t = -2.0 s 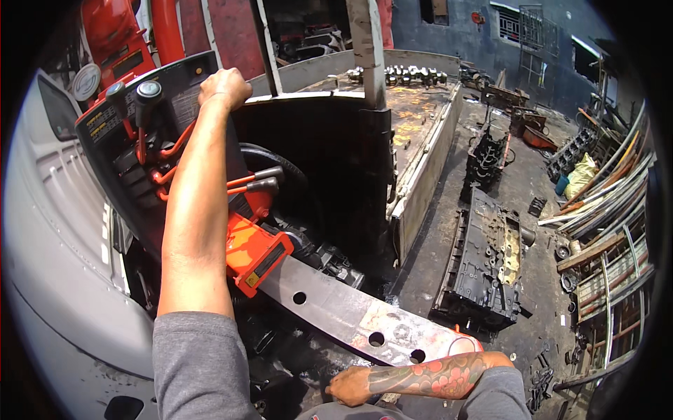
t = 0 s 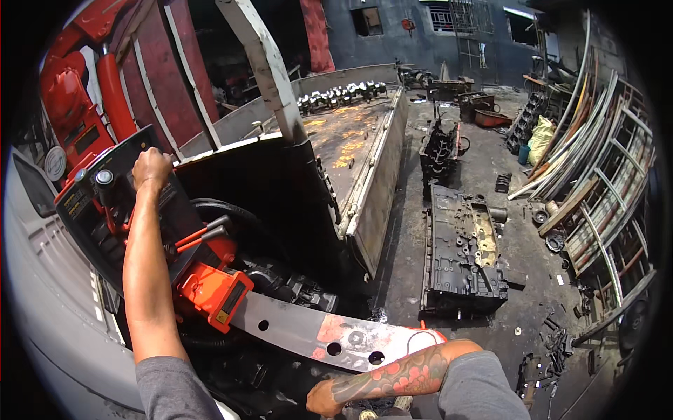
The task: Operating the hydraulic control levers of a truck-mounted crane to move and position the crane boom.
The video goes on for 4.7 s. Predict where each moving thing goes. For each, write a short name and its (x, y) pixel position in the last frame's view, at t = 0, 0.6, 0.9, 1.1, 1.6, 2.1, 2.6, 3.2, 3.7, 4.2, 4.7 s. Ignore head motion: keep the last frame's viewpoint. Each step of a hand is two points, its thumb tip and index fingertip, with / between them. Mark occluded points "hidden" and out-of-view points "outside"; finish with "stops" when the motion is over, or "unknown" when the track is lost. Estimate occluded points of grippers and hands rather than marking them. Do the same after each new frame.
bent orange control lever with black knob: (130, 215) (145, 198) stops
left hand: (163, 156)/(158, 160) (170, 145)/(167, 148) (171, 145)/(168, 148) (172, 145)/(169, 148) (177, 137)/(173, 139) (174, 136)/(173, 139) (172, 136)/(168, 139) (171, 137)/(165, 138) (169, 135)/(166, 142) (174, 140)/(171, 146) (173, 140)/(170, 146)
right hand: (321, 412)/(321, 409) (314, 407)/(316, 403) (311, 404)/(313, 400) (312, 404)/(315, 401) (335, 408)/(327, 407) (333, 409)/(329, 407) (335, 412)/(329, 411) (332, 416)/(334, 413) (332, 412)/(327, 409) stops

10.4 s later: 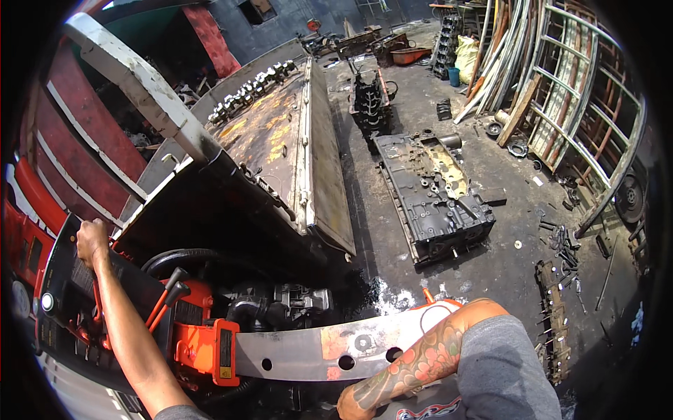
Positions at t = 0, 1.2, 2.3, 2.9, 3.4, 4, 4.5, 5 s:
bent orange control lever with black knob: (96, 289) hidden (89, 306) stops
orange control lever with worn brown grip: hidden hidden (124, 359) (129, 348) (129, 360) (129, 360) (130, 356) (130, 343)
left hand: (94, 222)/(90, 229) (93, 220)/(90, 223) (144, 303)/(136, 296) (150, 319)/(147, 323) (143, 342)/(141, 346) (143, 346)/(141, 348) (148, 338)/(144, 340) (156, 320)/(151, 324)
right hand: (372, 406)/(371, 416) (363, 419)/(353, 418) (370, 403)/(363, 404) (366, 409)/(361, 402) (366, 408)/(360, 403) (363, 411)/(357, 406) (361, 412)/(355, 407) (359, 406)/(352, 401)

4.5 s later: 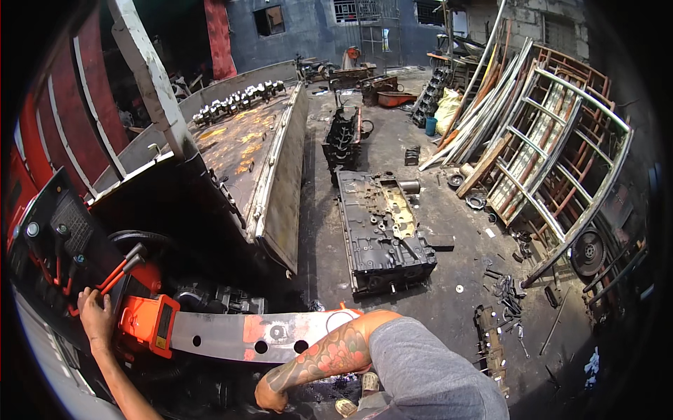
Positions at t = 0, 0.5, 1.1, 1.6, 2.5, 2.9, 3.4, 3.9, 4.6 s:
bent orange control lever with black knob: (59, 250) (59, 250) (59, 250) (59, 250) (59, 250) (59, 250) (62, 234) stops
left hand: (101, 297)/(97, 298) (112, 283)/(106, 285) (107, 294)/(104, 297) (106, 293)/(103, 297) (125, 265)/(119, 262) (101, 242)/(97, 242) (89, 193)/(86, 196) stops

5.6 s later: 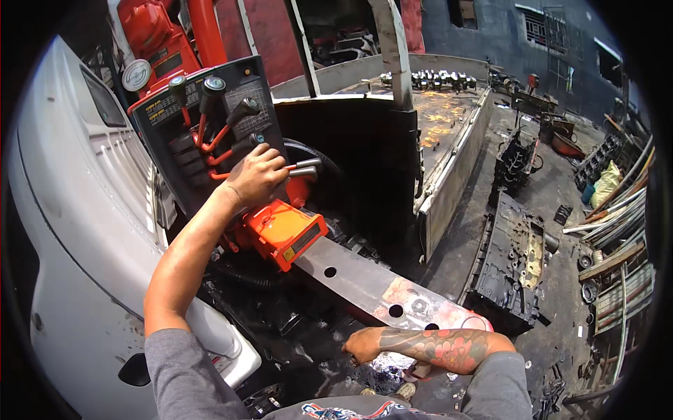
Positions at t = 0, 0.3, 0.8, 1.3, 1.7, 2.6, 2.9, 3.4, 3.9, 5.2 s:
left hand: (282, 182)/(278, 176) (299, 127)/(290, 127) (299, 121)/(292, 120) (299, 119)/(292, 116) stops
right hand: (353, 363)/(347, 353) (367, 362)/(356, 361) (370, 363)/(360, 365) (369, 364)/(359, 366) (368, 363)/(358, 365) (371, 362)/(360, 365) (367, 361)/(359, 365) (354, 371)/(350, 374) (338, 375)/(341, 368) (341, 373)/(344, 364)

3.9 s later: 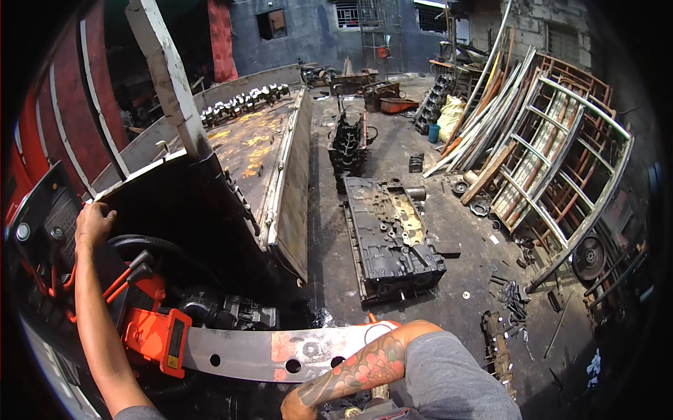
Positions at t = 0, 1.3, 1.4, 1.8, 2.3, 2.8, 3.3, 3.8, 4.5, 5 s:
bent orange control lever with black knob: (55, 255) (55, 255) (55, 255) (55, 255) (57, 261) (60, 232) (59, 232) (62, 237) (65, 255) (70, 247)
orange control lever with blue-capped knob: (76, 269) (74, 271) (72, 277) (63, 300) stops
left hand: (112, 213)/(104, 215) (111, 216)/(105, 218) (109, 224)/(101, 226) (41, 264)/(60, 259) (79, 239)/(74, 244) (92, 185)/(84, 197) (91, 184)/(83, 197) (94, 187)/(87, 194) (98, 182)/(89, 189) (100, 179)/(92, 182)

